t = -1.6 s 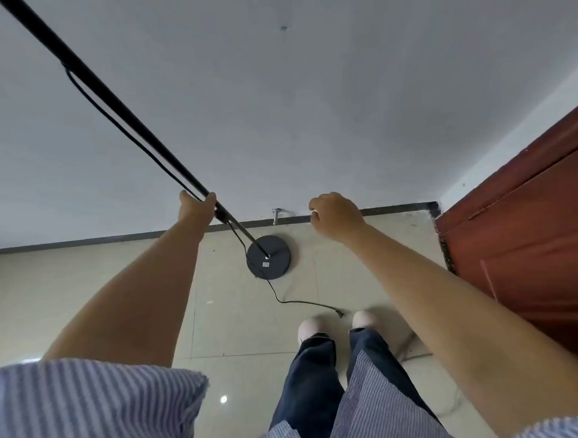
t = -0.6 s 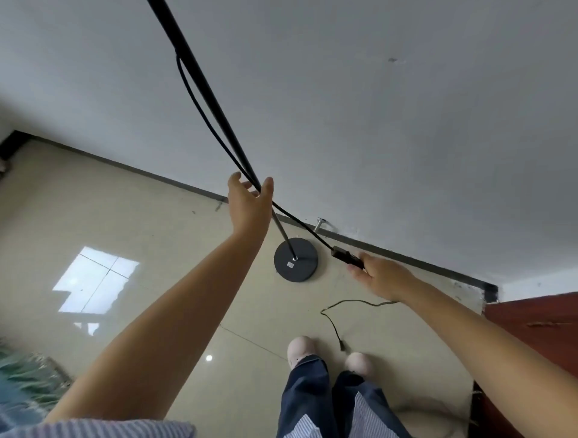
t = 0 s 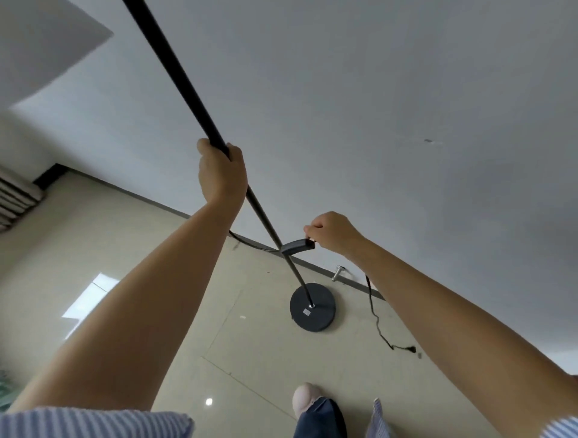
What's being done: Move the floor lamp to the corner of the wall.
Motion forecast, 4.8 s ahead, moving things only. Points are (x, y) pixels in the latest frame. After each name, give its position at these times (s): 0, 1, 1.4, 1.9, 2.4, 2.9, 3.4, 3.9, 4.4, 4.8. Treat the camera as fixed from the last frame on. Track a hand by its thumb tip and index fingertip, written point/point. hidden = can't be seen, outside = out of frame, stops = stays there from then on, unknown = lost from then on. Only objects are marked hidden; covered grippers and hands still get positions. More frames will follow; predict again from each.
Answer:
black floor lamp: (247, 190) (138, 201) (62, 208) outside outside outside outside outside outside outside
black power cord with inline switch: (312, 243) (165, 228) (88, 231) outside outside outside outside outside outside outside
left hand: (223, 140)/(221, 146) (80, 167)/(73, 161) outside outside outside outside outside outside outside outside
right hand: (308, 230)/(321, 238) (165, 225)/(163, 219) (90, 226)/(84, 219) outside outside outside outside outside outside outside

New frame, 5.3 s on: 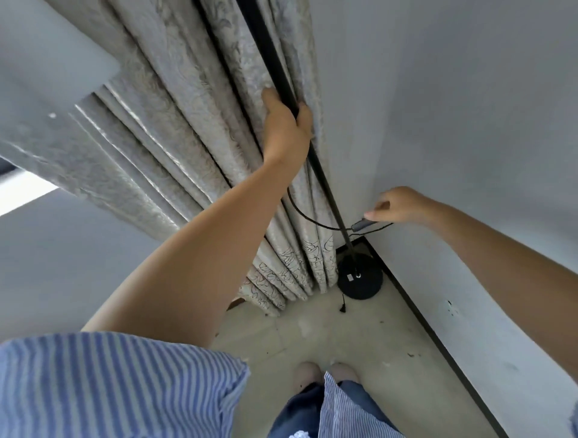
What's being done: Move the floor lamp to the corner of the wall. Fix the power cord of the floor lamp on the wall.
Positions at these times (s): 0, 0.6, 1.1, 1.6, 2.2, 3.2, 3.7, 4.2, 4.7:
black floor lamp: (320, 176) (383, 162) (385, 191) stops
black power cord with inline switch: (372, 220) (471, 316) outside outside outside (445, 301) (425, 262) (431, 253) (437, 252)
left hand: (291, 106)/(268, 86) (392, 113)/(384, 94) (371, 345)/(418, 329) outside outside (429, 288)/(427, 286) (417, 258)/(413, 254) (425, 243)/(430, 243) (431, 249)/(429, 245)
right hand: (363, 214)/(374, 218) (461, 308)/(468, 329) outside/(459, 424) outside outside (474, 314)/(465, 314) (431, 268)/(426, 273) (446, 266)/(443, 270) (461, 264)/(466, 267)

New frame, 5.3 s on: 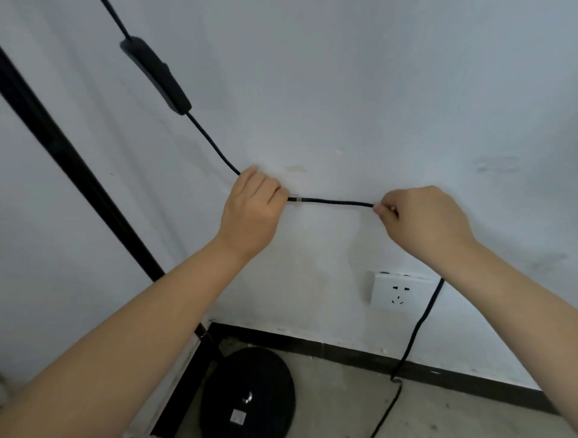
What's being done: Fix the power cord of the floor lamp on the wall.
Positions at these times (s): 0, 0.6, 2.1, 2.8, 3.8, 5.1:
black power cord with inline switch: (312, 200) (377, 220) (510, 155) (539, 182) (543, 243) (519, 288)
left hand: (261, 198)/(274, 198) (340, 240)/(350, 229) (460, 163)/(481, 153) (510, 214)/(532, 210) (545, 248)/(562, 258) (392, 358)/(399, 353)
right hand: (378, 200)/(390, 222) (442, 235)/(427, 239) (547, 127)/(560, 136) outside (562, 274)/outside (463, 337)/(467, 348)

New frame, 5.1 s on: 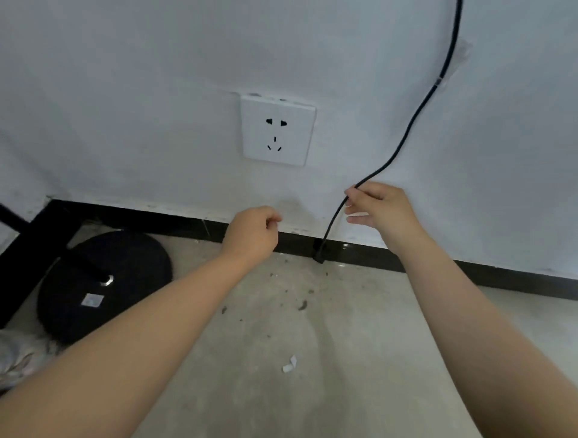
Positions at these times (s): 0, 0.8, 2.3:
black power cord with inline switch: (411, 125) (358, 175) (405, 167)
left hand: (268, 219)/(278, 215) (260, 235)/(258, 247) (263, 233)/(267, 209)
right hand: (345, 191)/(344, 199) (303, 209)/(303, 219) (343, 214)/(337, 222)

